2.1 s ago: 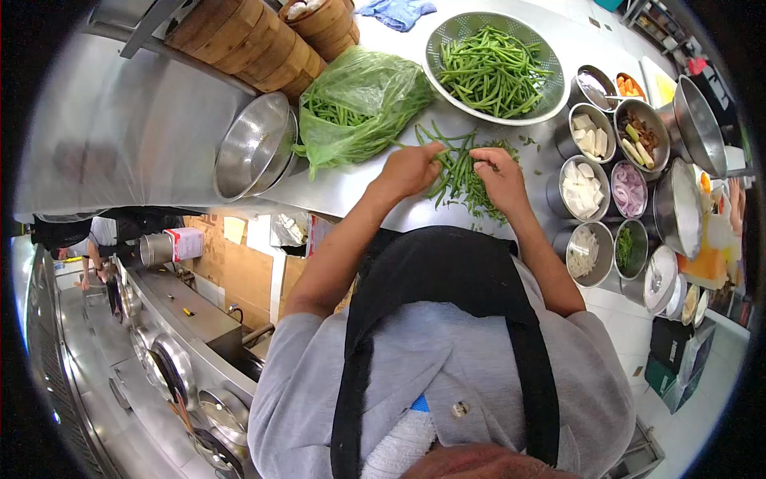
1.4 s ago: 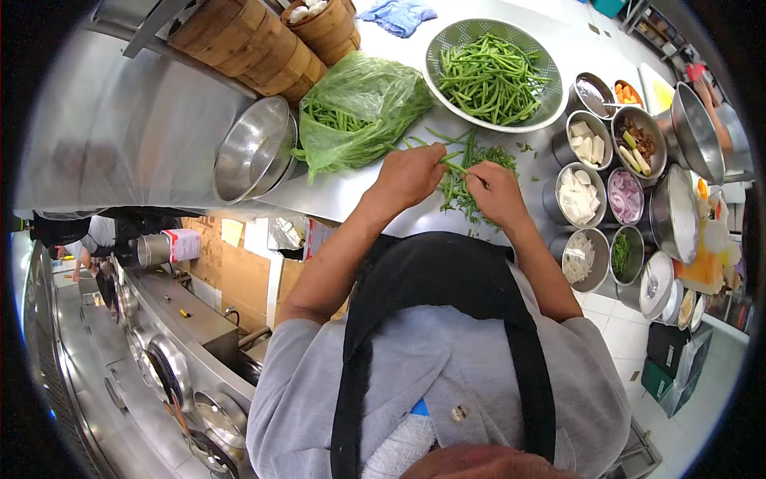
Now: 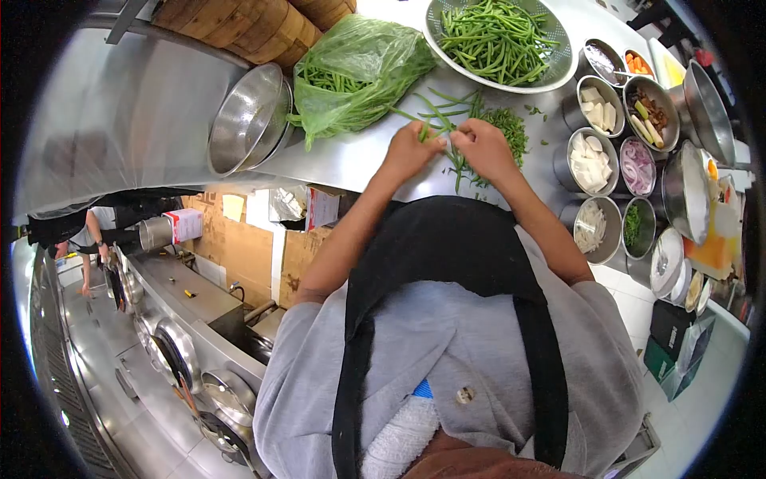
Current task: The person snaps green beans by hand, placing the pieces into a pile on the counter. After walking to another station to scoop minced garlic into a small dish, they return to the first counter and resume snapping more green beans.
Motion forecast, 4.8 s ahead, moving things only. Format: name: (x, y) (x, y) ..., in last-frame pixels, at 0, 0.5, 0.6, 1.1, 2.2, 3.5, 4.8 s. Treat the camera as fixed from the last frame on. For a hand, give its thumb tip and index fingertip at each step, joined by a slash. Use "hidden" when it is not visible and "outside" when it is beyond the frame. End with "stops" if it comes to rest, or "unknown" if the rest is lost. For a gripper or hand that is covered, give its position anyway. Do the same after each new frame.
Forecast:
bunch of green beans: (427, 133) (431, 131) (431, 129) (439, 131) (423, 118) (413, 119) (453, 124)
left hand: (440, 139)/(428, 136) (441, 143)/(432, 144) (443, 142)/(436, 143) (453, 141)/(445, 140) (441, 114)/(441, 131) (438, 112)/(435, 121) (435, 146)/(430, 144)
right hand: (457, 135)/(463, 129) (472, 134)/(466, 118) (468, 135)/(459, 119) (482, 129)/(477, 129) (477, 136)/(473, 142) (462, 151)/(462, 160) (479, 104)/(478, 103)

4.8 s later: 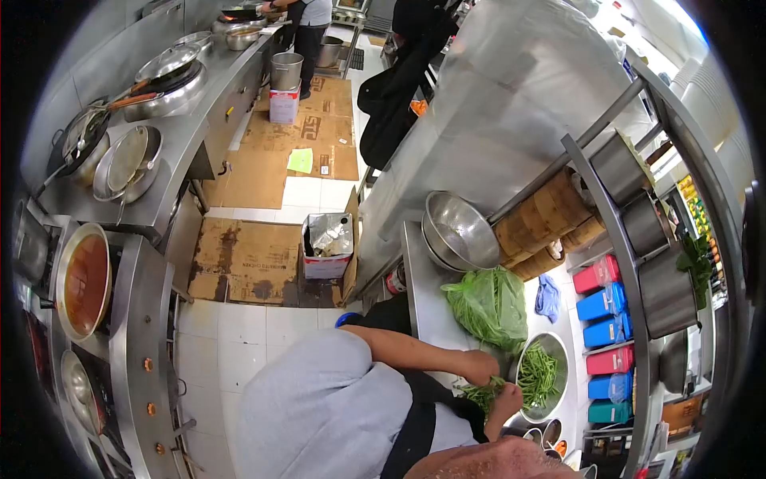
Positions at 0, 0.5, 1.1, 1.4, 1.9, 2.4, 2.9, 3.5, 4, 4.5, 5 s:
bunch of green beans: (496, 382) (501, 362) (502, 345) (486, 376) (494, 382) (499, 365) (487, 373) (486, 383) (493, 373) (570, 371) hidden
left hand: (489, 381)/(484, 376) (509, 372)/(503, 370) (506, 355)/(502, 355) (483, 376)/(484, 373) (493, 389)/(491, 380) (510, 375)/(502, 374) (483, 375)/(484, 370) (484, 387)/(482, 382) (507, 383)/(502, 383) (569, 374)/(566, 366) (490, 377)/(494, 374)
right hand: (509, 389)/(506, 388) (487, 391)/(486, 386) (495, 400)/(496, 399) (494, 400)/(497, 397) (499, 394)/(496, 392) (492, 396)/(487, 395) (498, 398)/(500, 393) (495, 397)/(490, 395) (488, 394)/(484, 392) (501, 402)/(491, 403) (500, 405)/(494, 404)

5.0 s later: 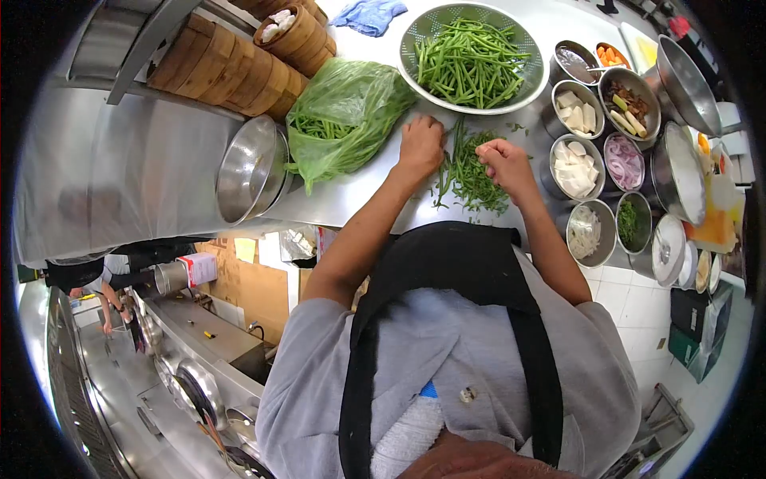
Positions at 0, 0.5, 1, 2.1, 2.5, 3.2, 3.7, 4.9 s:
bunch of green beans: hidden (441, 161) (439, 163) (424, 143) (423, 136) (440, 164) (448, 162) (425, 151)
left hand: (440, 140)/(439, 132) (433, 161)/(429, 161) (436, 171)/(430, 167) (428, 143)/(432, 141) (428, 141)/(431, 135) (441, 169)/(432, 159) (444, 167)/(440, 159) (436, 161)/(431, 155)
right hand: (482, 149)/(479, 153) (464, 168)/(458, 162) (468, 159)/(462, 158) (456, 158)/(446, 163) (464, 158)/(455, 163) (480, 153)/(471, 158) (465, 165)/(459, 159) (481, 142)/(473, 149)

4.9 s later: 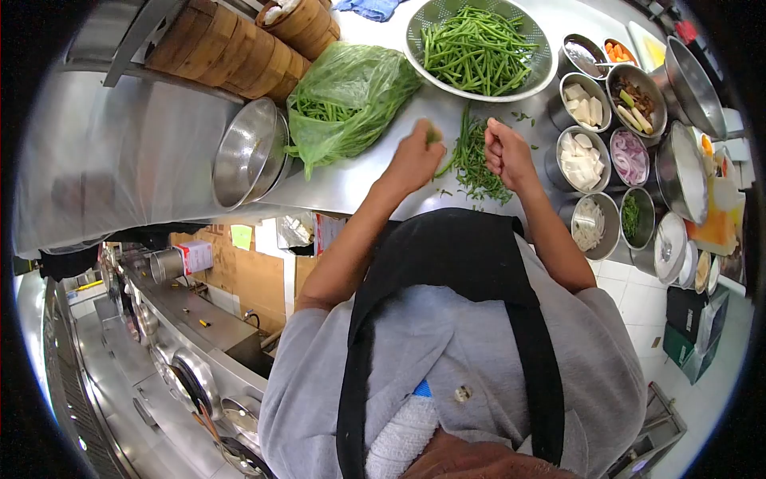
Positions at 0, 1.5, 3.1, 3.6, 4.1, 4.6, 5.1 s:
bunch of green beans: (431, 135) (441, 129) (424, 124) (449, 123) (443, 145) (432, 128) (443, 137)
left hand: (442, 146)/(436, 140) (455, 130)/(451, 133) (439, 127)/(437, 132) (459, 135)/(450, 134) (459, 158)/(453, 158) (445, 131)/(443, 138) (445, 144)/(437, 140)
right hand: (488, 129)/(479, 135) (480, 139)/(473, 143) (485, 139)/(481, 144) (493, 135)/(487, 125) (479, 144)/(477, 142) (470, 153)/(463, 155) (493, 130)/(485, 138)

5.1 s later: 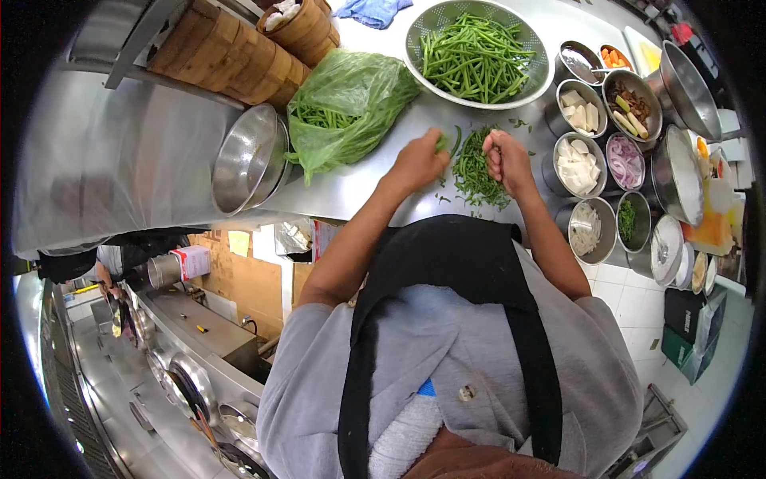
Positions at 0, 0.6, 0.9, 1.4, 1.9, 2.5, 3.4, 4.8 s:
bunch of green beans: (442, 144) (450, 152) (445, 139) (429, 120) (462, 147) (459, 149) (441, 127) (465, 147)
left hand: (444, 151)/(436, 147) (455, 165)/(447, 166) (459, 147)/(450, 156) (445, 131)/(442, 137) (464, 165)/(458, 163) (466, 166)/(462, 164) (461, 137)/(458, 141) (463, 165)/(457, 158)
right hand: (491, 137)/(483, 144) (479, 151)/(473, 143) (490, 139)/(479, 138) (494, 135)/(488, 138) (493, 149)/(484, 141) (485, 150)/(480, 147) (471, 159)/(466, 158) (478, 160)/(476, 160)

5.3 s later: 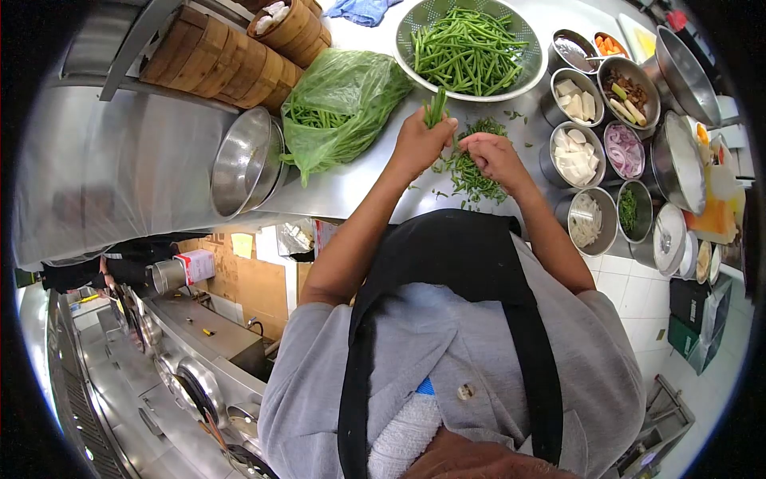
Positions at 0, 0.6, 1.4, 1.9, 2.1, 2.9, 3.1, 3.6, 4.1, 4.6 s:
pile of green bean ends: (479, 164) (479, 164) (479, 164) (479, 164) (479, 164) (482, 165) (486, 166) (493, 155) stops
short green bean piece: hidden hidden (457, 148) (477, 125) (455, 66) hidden hidden hidden hidden hidden
left hand: (456, 123)/(450, 125) (468, 109)/(457, 102) (455, 143)/(452, 141) (478, 125)/(476, 123) (467, 72)/(459, 59) (484, 139)/(470, 108) (486, 147)/(483, 120) (494, 185)/(479, 139) (339, 107)/(336, 97) (367, 83)/(363, 73)
right hand: (470, 145)/(465, 149) (506, 127)/(501, 141) (471, 153)/(465, 156) (478, 138)/(475, 143) (475, 132)/(476, 125) (487, 207)/(519, 170) (487, 168)/(519, 139) (509, 152)/(514, 132) (511, 196)/(523, 178) (524, 212)/(536, 195)

